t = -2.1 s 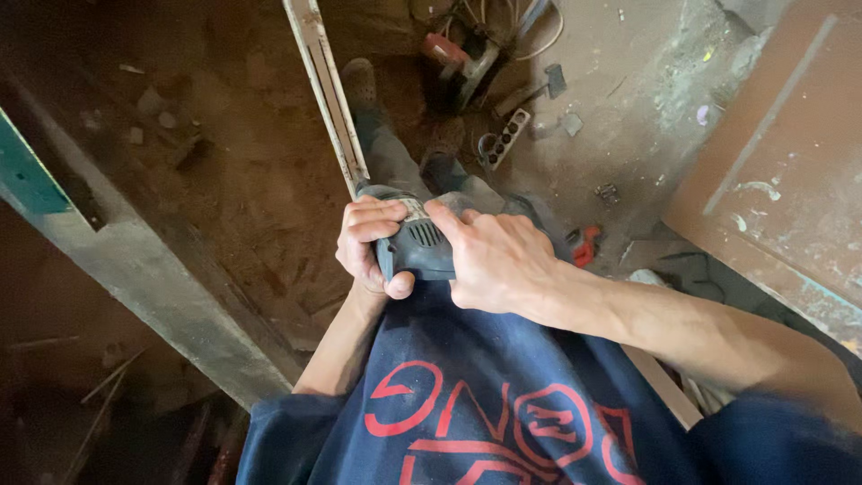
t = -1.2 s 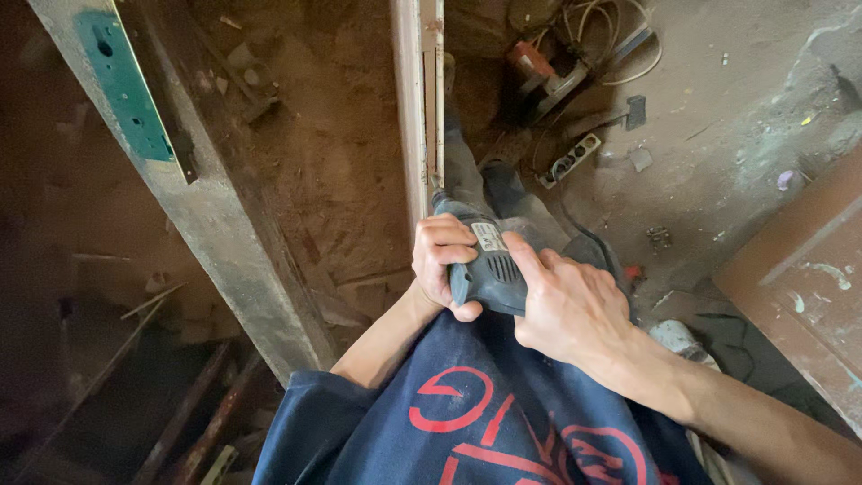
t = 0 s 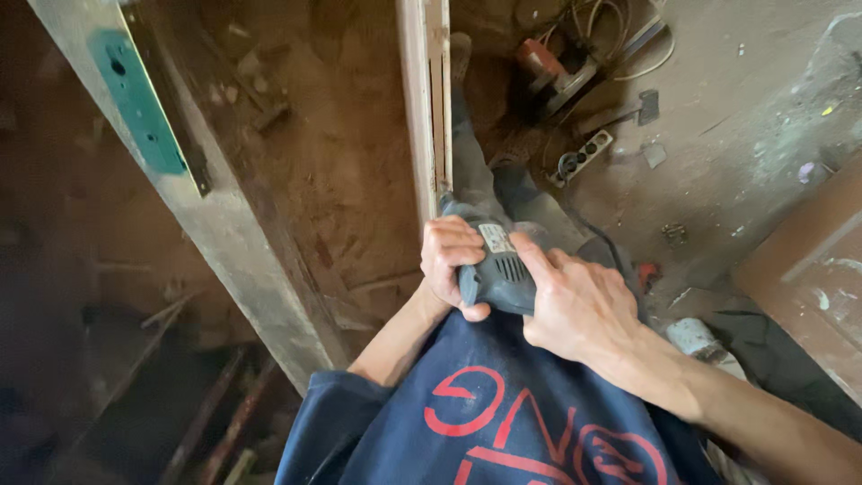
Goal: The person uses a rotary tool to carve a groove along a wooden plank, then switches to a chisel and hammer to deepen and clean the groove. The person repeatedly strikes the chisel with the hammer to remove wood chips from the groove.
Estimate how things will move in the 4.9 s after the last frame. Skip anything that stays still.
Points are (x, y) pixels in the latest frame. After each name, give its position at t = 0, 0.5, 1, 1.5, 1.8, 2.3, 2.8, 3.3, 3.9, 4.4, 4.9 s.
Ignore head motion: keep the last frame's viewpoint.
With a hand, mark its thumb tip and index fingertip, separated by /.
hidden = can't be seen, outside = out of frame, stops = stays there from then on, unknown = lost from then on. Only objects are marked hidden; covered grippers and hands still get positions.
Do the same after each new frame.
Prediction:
gray corded electric drill: (500, 265) (503, 257) (500, 252) (497, 248) (498, 249) (497, 253) (500, 264) (520, 319) (522, 342) (519, 328) (531, 320)
left hand: (491, 313)/(479, 251) (493, 307)/(481, 246) (496, 304)/(480, 243) (494, 302)/(478, 238) (496, 302)/(477, 240) (497, 304)/(479, 243) (496, 306)/(478, 249) (513, 361)/(500, 310) (525, 387)/(502, 339) (521, 373)/(500, 318) (530, 369)/(507, 308)
right hand: (538, 312)/(519, 226) (541, 308)/(520, 218) (536, 302)/(519, 215) (534, 297)/(515, 209) (532, 299)/(515, 211) (532, 302)/(513, 214) (531, 307)/(514, 226) (552, 367)/(544, 285) (556, 382)/(551, 312) (551, 374)/(544, 292) (559, 366)/(548, 281)

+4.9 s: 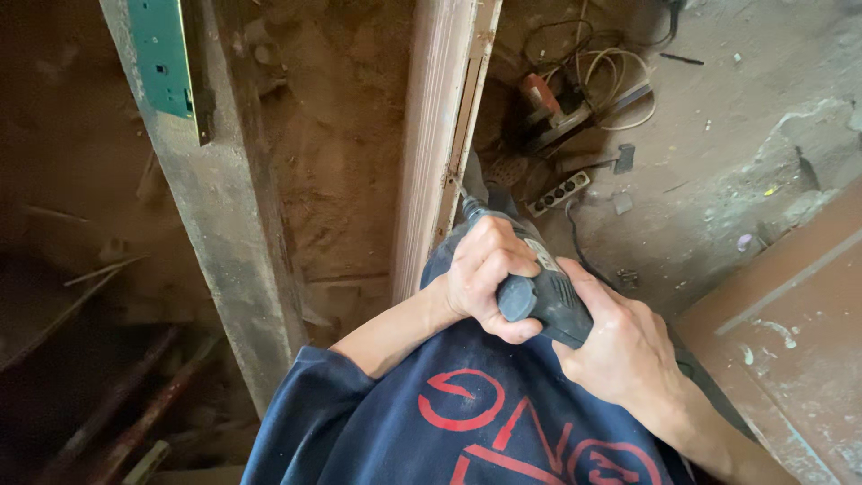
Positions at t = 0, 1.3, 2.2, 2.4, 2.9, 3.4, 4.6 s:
gray corded electric drill: (547, 287) (543, 285) (533, 281) (535, 279) (536, 279) (537, 281) (658, 373)
left hand: (546, 326)/(532, 268) (534, 324)/(523, 261) (525, 316)/(514, 255) (524, 314)/(516, 254) (524, 312)/(513, 252) (526, 314)/(515, 253) (659, 390)/(633, 331)
right hand: (560, 337)/(563, 257) (563, 336)/(561, 251) (560, 326)/(561, 250) (562, 324)/(561, 250) (567, 322)/(559, 252) (574, 327)/(561, 255) (663, 418)/(656, 344)

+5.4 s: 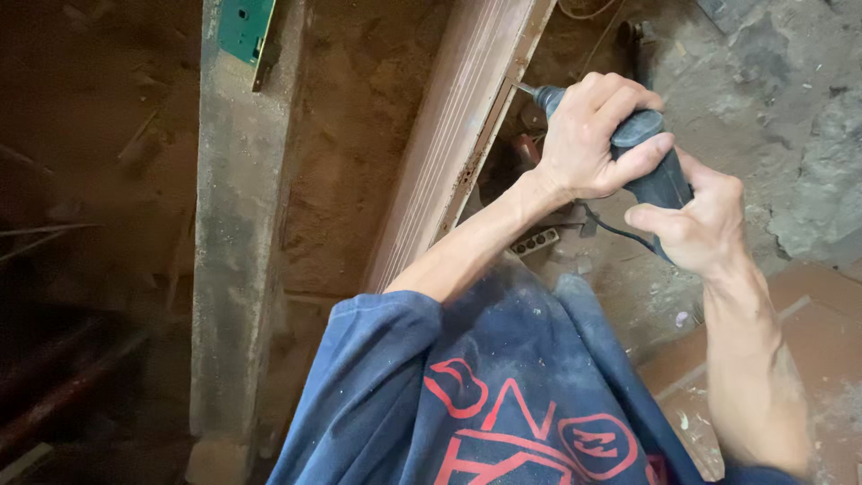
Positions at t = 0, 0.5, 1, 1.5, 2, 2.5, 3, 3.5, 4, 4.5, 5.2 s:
gray corded electric drill: (638, 151) (650, 129) (653, 79) (634, 86) (629, 93) (621, 99) (620, 97) (616, 100) (611, 98) (606, 90) (601, 88)
left hand: (666, 147)/(654, 108) (668, 106)/(648, 72) (666, 46)/(647, 22) (648, 57)/(619, 37) (643, 71)/(612, 46) (626, 78)/(599, 50) (623, 78)/(596, 50) (618, 79)/(593, 53) (610, 78)/(588, 52) (606, 72)/(585, 48) (600, 64)/(579, 45)
right hand: (635, 213)/(642, 167) (642, 183)/(644, 145) (653, 137)/(655, 106) (640, 138)/(649, 104) (629, 144)/(637, 102) (633, 146)/(640, 111) (634, 145)/(639, 110) (631, 147)/(635, 112) (629, 145)/(630, 111) (625, 135)/(623, 93) (624, 133)/(621, 90)

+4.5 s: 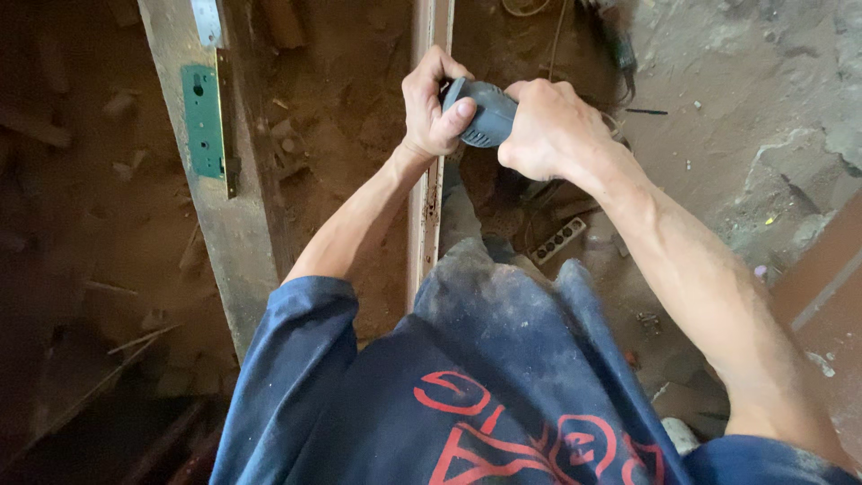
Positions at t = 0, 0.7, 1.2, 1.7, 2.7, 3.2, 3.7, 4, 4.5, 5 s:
gray corded electric drill: (486, 115) (483, 114) (479, 112) (479, 112) (478, 113) (477, 114) (478, 112) (476, 117) (507, 118) (494, 119)
left hand: (470, 105)/(462, 82) (464, 100)/(458, 81) (461, 99)/(455, 79) (461, 101)/(456, 80) (458, 104)/(453, 82) (457, 108)/(451, 85) (457, 103)/(451, 82) (459, 92)/(450, 85) (479, 83)/(465, 73) (469, 85)/(454, 79)
right hand: (515, 149)/(507, 109) (513, 147)/(505, 107) (509, 144)/(503, 106) (509, 147)/(503, 103) (506, 148)/(500, 100) (505, 147)/(497, 100) (500, 147)/(496, 99) (499, 155)/(498, 109) (528, 168)/(524, 110) (510, 165)/(507, 113)

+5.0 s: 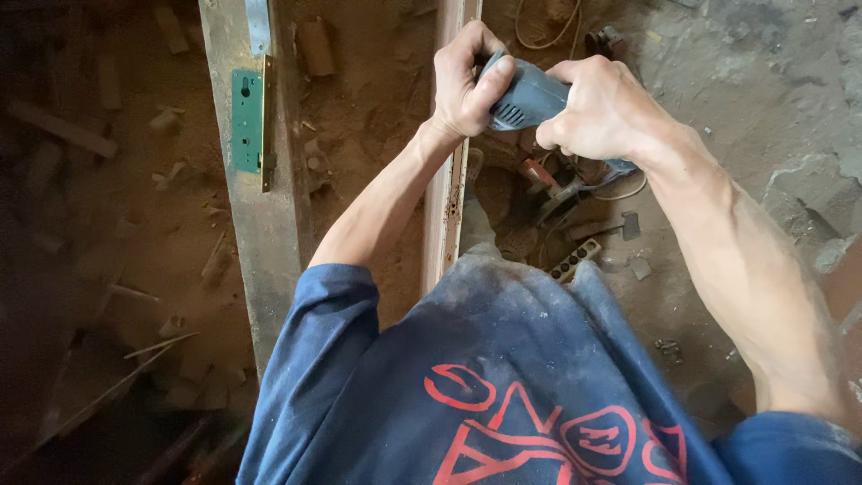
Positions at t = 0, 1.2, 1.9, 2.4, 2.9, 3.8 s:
gray corded electric drill: (531, 97) (523, 107) (502, 106) (496, 102) (501, 104) (536, 117)
left hand: (509, 63)/(492, 62) (506, 82)/(492, 76) (486, 95)/(478, 82) (479, 94)/(472, 81) (485, 89)/(475, 79) (518, 93)/(499, 79)
right hand: (546, 137)/(542, 93) (539, 145)/(542, 97) (530, 131)/(522, 91) (526, 125)/(518, 86) (524, 135)/(519, 88) (558, 160)/(551, 112)

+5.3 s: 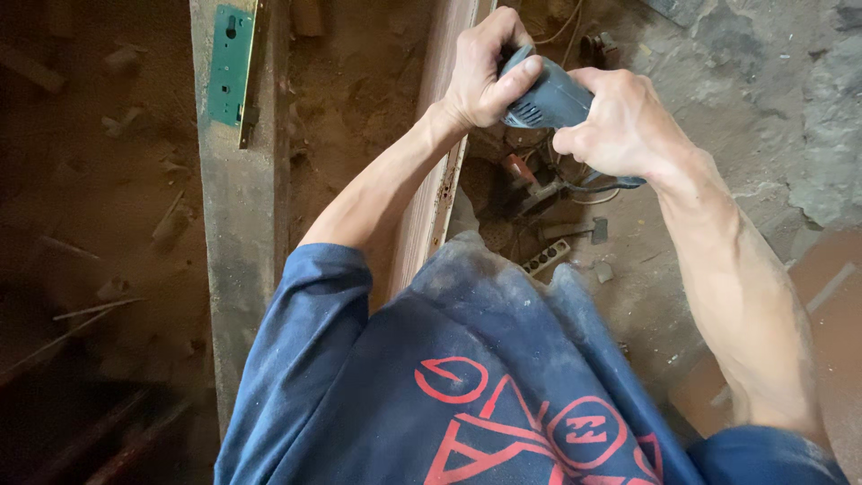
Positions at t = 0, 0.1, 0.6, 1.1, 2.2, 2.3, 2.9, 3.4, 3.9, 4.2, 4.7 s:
gray corded electric drill: (551, 97) (552, 97) (555, 93) (549, 89) (540, 80) (552, 76) (619, 213) (536, 203) (524, 142) (516, 126) (508, 116)
left hand: (537, 66)/(518, 53) (539, 67)/(519, 53) (548, 60)/(527, 49) (543, 56)/(522, 46) (530, 47)/(513, 46) (543, 42)/(524, 41) (638, 205)/(624, 180) (510, 184)/(511, 199) (471, 170)/(472, 184) (485, 170)/(484, 181) (480, 180)/(477, 188)
right hand: (568, 141)/(565, 92) (569, 141)/(566, 93) (565, 137)/(563, 110) (560, 133)/(559, 108) (559, 119)/(551, 91) (572, 120)/(563, 92) (599, 254)/(602, 201) (522, 252)/(535, 200) (518, 161)/(511, 130) (509, 143)/(506, 117) (503, 121)/(503, 99)

